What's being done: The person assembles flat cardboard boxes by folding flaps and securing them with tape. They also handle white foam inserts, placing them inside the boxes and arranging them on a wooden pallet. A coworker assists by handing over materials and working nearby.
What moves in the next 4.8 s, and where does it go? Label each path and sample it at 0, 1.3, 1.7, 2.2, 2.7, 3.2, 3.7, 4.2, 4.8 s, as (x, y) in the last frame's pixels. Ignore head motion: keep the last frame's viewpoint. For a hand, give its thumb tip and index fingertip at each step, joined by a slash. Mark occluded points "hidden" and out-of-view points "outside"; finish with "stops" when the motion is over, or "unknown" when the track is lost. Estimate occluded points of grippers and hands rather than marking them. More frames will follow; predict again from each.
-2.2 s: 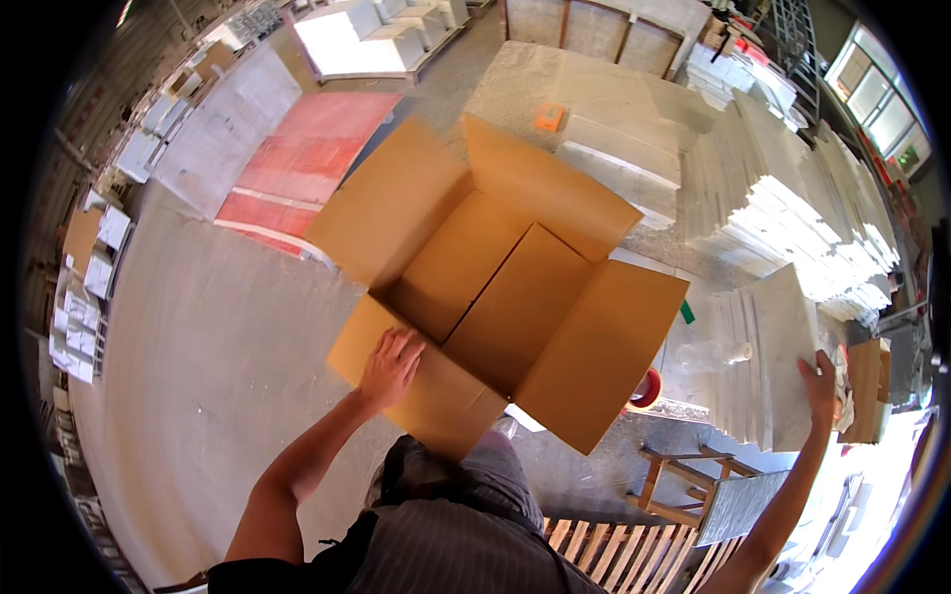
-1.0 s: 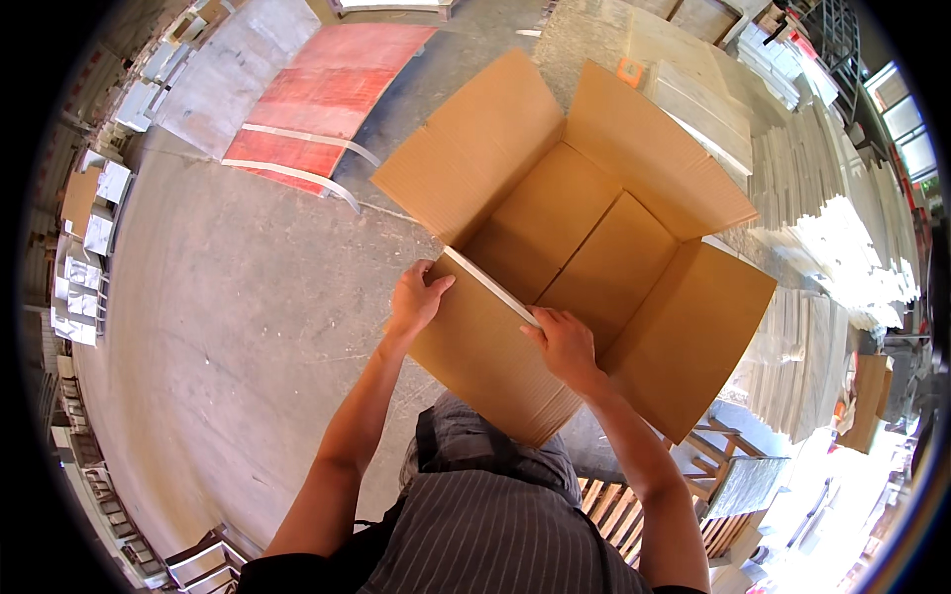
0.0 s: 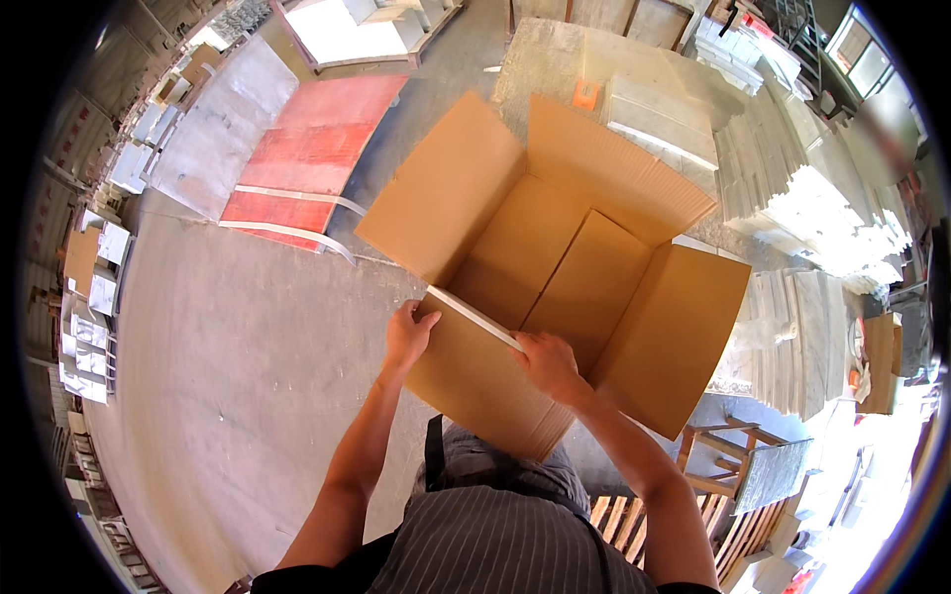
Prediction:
white cardboard box with brown interior: (553, 275) (547, 270) (531, 272) (579, 269) (571, 260) (427, 208) (352, 245) (398, 266) (427, 269)
white marble tile: (475, 319) (835, 350) (811, 341) (806, 335) (815, 339) stops
left hand: (437, 314)/(423, 307) (426, 312)/(416, 307) (420, 316)/(407, 307) (602, 410)/(605, 362) (609, 375)/(605, 366) (296, 313)/(309, 292) (308, 396)/(327, 397) (366, 407)/(363, 426) (380, 395)/(364, 422)
right hand: (514, 352)/(517, 338) (855, 356)/(851, 359) (830, 341)/(822, 347) (824, 342)/(826, 341) (841, 339)/(847, 326) (644, 358)/(642, 345) (522, 290)/(526, 249) (514, 275)/(519, 266) (546, 292)/(554, 290)

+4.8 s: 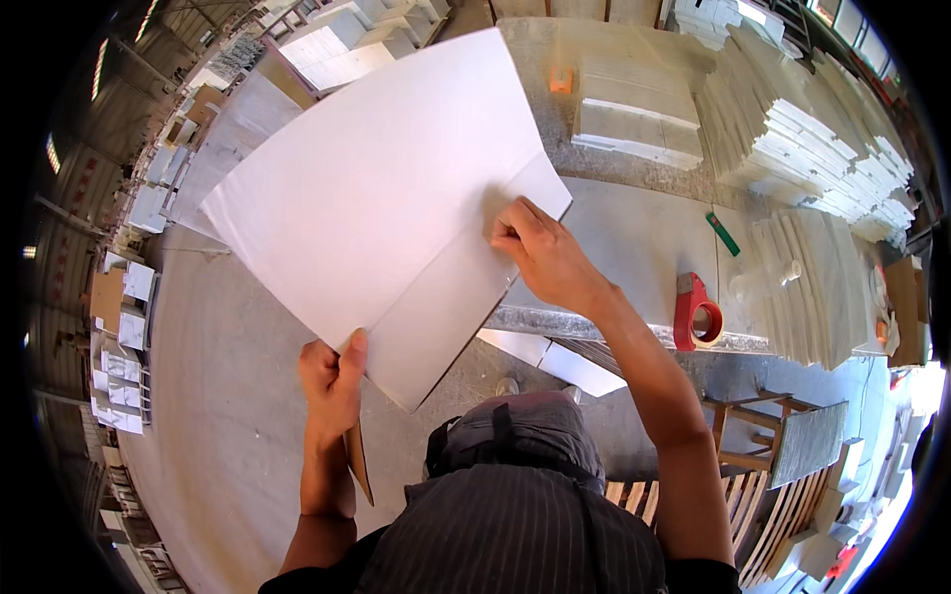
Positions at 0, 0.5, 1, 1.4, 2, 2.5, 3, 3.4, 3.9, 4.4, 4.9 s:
white cardboard box with brown interior: (394, 223) (389, 217) (374, 215) (373, 218) (381, 235) (385, 244) (355, 268) (309, 238) (423, 151) (521, 164) (524, 161)
strip of clear tape: hidden hidden hidden (448, 212) (459, 240) (470, 278) (534, 377) (560, 391) (615, 380) (757, 420) (734, 449)
left hand: (358, 332)/(349, 363) (339, 321)/(338, 347) (315, 314)/(327, 315) (312, 314)/(323, 308) (264, 277)/(280, 274) (273, 259)/(296, 254) (229, 245)/(252, 235) (208, 251)/(226, 249) (449, 270)/(442, 248) (590, 337)/(602, 309) (688, 459)/(714, 445)
right hand: (507, 237)/(513, 234) (489, 244)/(487, 225) (459, 220)/(447, 193) (455, 211)/(459, 206) (492, 241)/(499, 232) (489, 313)/(490, 305) (595, 405)/(595, 402) (608, 433)/(623, 420) (628, 406)/(631, 406) (763, 470)/(759, 471) (745, 473)/(744, 469)

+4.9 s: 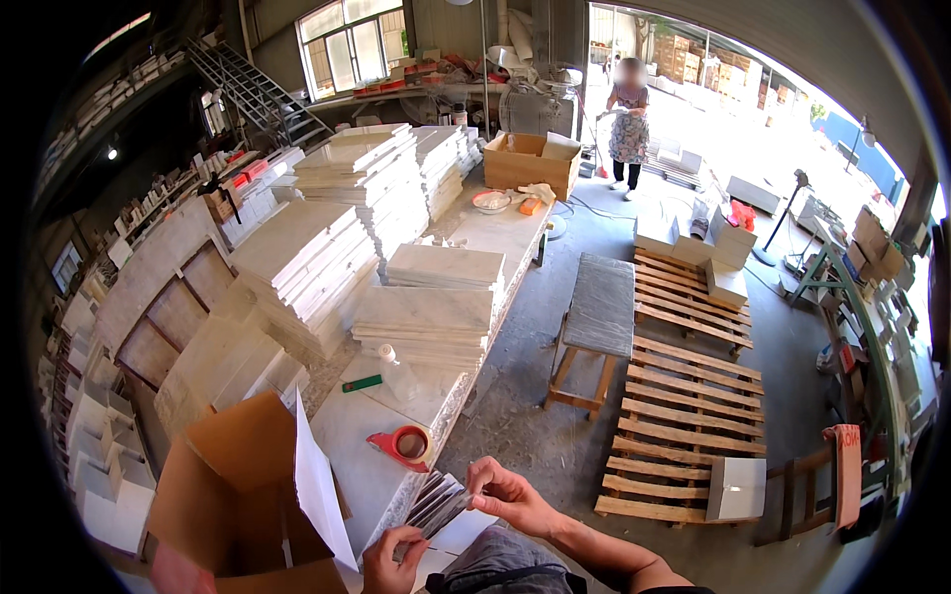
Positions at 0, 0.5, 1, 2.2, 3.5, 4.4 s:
strip of clear tape: (441, 512) (444, 540) (483, 461) hidden hidden hidden
left hand: (431, 552)/(421, 534) (447, 544)/(440, 537) (517, 499)/(515, 497) outside/(597, 587) (681, 567)/(686, 532) (343, 555)/(312, 546)
right hand: (474, 503)/(476, 500) (456, 498)/(454, 500) (511, 460)/(472, 459) (591, 568)/(560, 556) (648, 538)/(598, 551) (613, 540)/(608, 547)

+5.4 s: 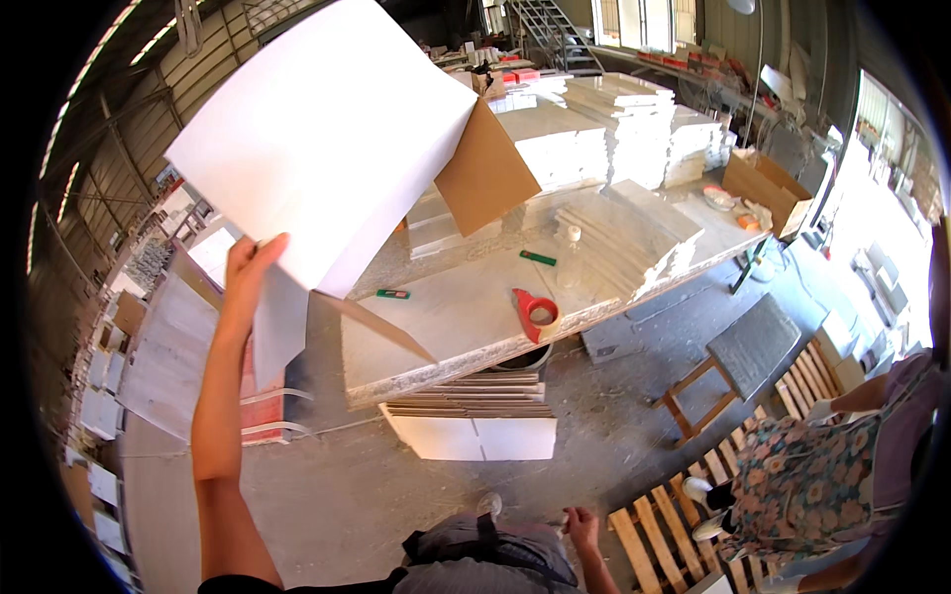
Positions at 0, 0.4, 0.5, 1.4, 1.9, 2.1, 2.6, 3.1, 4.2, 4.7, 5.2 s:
white cardboard box with brown interior: (339, 171) (399, 264) (442, 283) (694, 400) (649, 448) (652, 455) (660, 462) (633, 482) (651, 525) (647, 538) (631, 506)
left hand: (279, 241)/(283, 237) (225, 323)/(239, 295) (243, 336)/(264, 302) (653, 392)/(656, 389) (613, 418)/(597, 432) (629, 428)/(619, 442) (640, 430)/(634, 445) (635, 391)/(642, 414) (609, 455)/(628, 422) (603, 496)/(639, 458) (592, 458)/(585, 448)
right hand: (567, 510)/(566, 509) (541, 445)/(540, 417) (557, 432)/(567, 387) (689, 476)/(670, 466) (712, 504)/(696, 489) (690, 523)/(686, 506) (616, 550)/(619, 537) (629, 551)/(623, 545) (703, 530)/(707, 528) (734, 537)/(730, 543) (732, 515)/(755, 507)

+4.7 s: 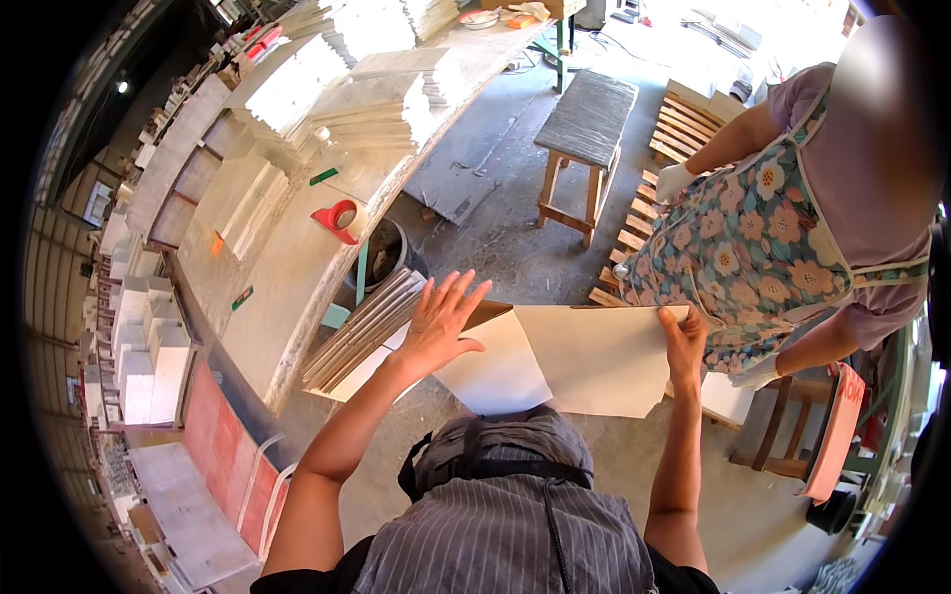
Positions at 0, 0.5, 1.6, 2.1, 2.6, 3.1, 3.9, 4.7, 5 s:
white cardboard box with brown interior: (557, 356) (532, 332) (476, 360) (490, 376) (431, 382) (404, 366) (407, 345) stops
left hand: (483, 339)/(484, 282) (459, 308)/(449, 303) (479, 386)/(477, 388) (443, 435)/(436, 396) (411, 398)/(413, 393) (413, 374)/(416, 369) (398, 346)/(388, 328) (393, 349)/(388, 334) (399, 343)/(386, 328)
right hand: (665, 308)/(667, 316) (650, 285)/(674, 264) (520, 358)/(511, 361) (537, 382)/(531, 380) (512, 366)/(505, 370) (517, 446)/(518, 433) (506, 431)/(505, 418) (506, 430)/(506, 420) (499, 427)/(496, 413)

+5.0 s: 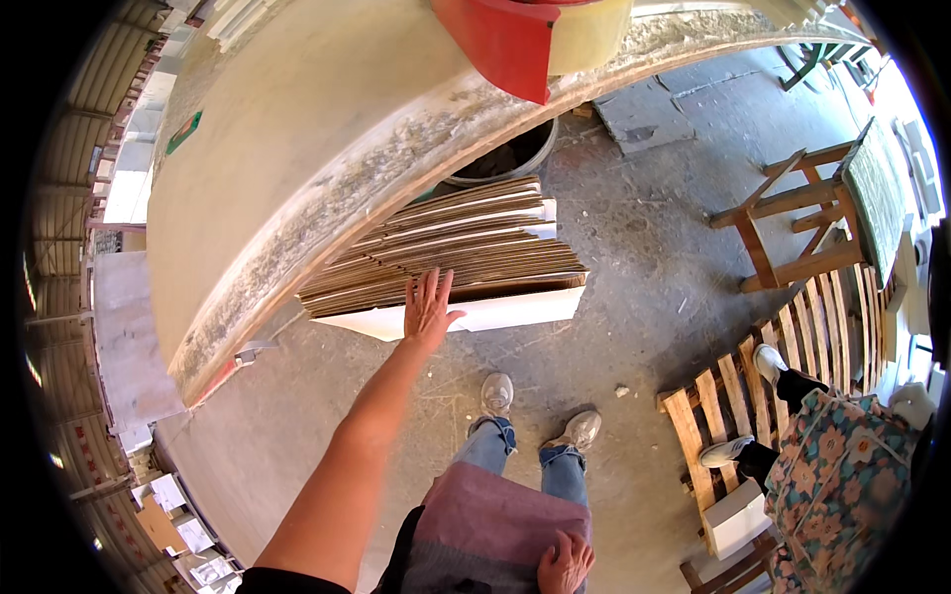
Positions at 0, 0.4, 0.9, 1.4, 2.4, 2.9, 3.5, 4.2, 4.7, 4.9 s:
white cardboard box with brown interior: (461, 309) (461, 309) (453, 320) (455, 337) (451, 344) (450, 342) (470, 323) (443, 338) stops
stack of flattened cardboard boxes: (449, 252) (440, 251) (442, 283) (462, 300) (450, 301) (452, 299) (475, 293) (427, 300) stops
left hand: (455, 306)/(445, 273) (417, 225)/(399, 205) (422, 268)/(410, 242) unknown
right hand: (554, 543)/(561, 525) (479, 354)/(507, 340) (494, 311)/(494, 318) (500, 325)/(496, 327) (501, 331)/(494, 336) (499, 331)/(493, 336) (496, 315)/(489, 325) (613, 497)/(605, 497) (693, 534)/(678, 528) (687, 537)/(674, 530)

